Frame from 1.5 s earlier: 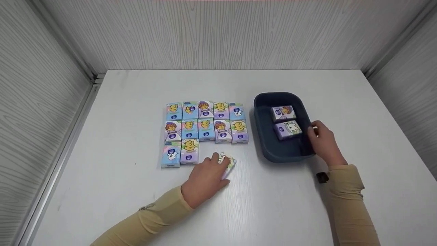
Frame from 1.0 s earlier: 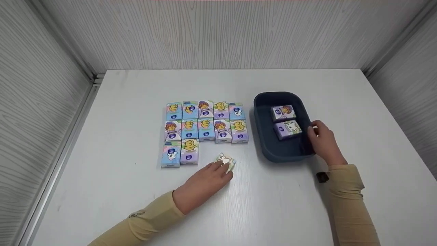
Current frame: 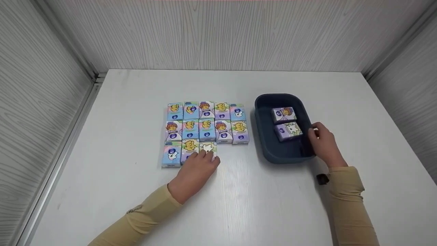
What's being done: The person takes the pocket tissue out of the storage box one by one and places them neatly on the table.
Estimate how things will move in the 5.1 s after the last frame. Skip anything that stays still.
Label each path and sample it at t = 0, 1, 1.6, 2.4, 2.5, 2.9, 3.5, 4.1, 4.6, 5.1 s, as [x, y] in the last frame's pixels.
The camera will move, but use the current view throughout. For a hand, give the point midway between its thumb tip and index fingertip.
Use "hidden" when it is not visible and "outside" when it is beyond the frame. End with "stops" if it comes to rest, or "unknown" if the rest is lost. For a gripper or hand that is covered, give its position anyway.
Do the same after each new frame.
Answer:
left hand: [210, 163] [208, 158] [226, 155] [279, 139] [280, 138] [283, 136] [284, 139] [283, 139] [286, 133] [274, 126]

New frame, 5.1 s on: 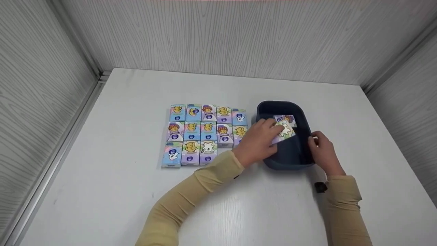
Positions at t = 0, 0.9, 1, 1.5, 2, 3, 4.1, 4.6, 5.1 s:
purple tissue pack with white cartoon: [282, 133] [245, 166] [244, 168] [244, 167] [232, 159] [228, 153] stops
left hand: [276, 132] [243, 166] [243, 169] [241, 172] [230, 164] [226, 162] [281, 140] [285, 133] [283, 129]

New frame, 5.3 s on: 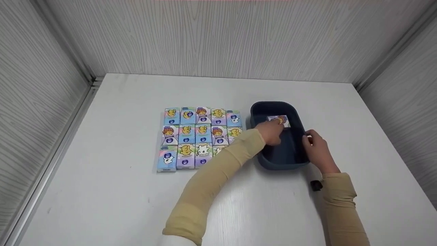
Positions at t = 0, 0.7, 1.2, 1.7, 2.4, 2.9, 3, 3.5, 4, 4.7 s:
purple tissue pack with cartoon girl: [278, 122] [274, 129] [275, 130] [283, 122] [259, 117] [244, 143] [246, 149] [251, 174] [249, 177] [241, 162]
left hand: [277, 130] [277, 130] [279, 128] [281, 120] [257, 116] [248, 141] [249, 149] [250, 173] [252, 183] [243, 165]

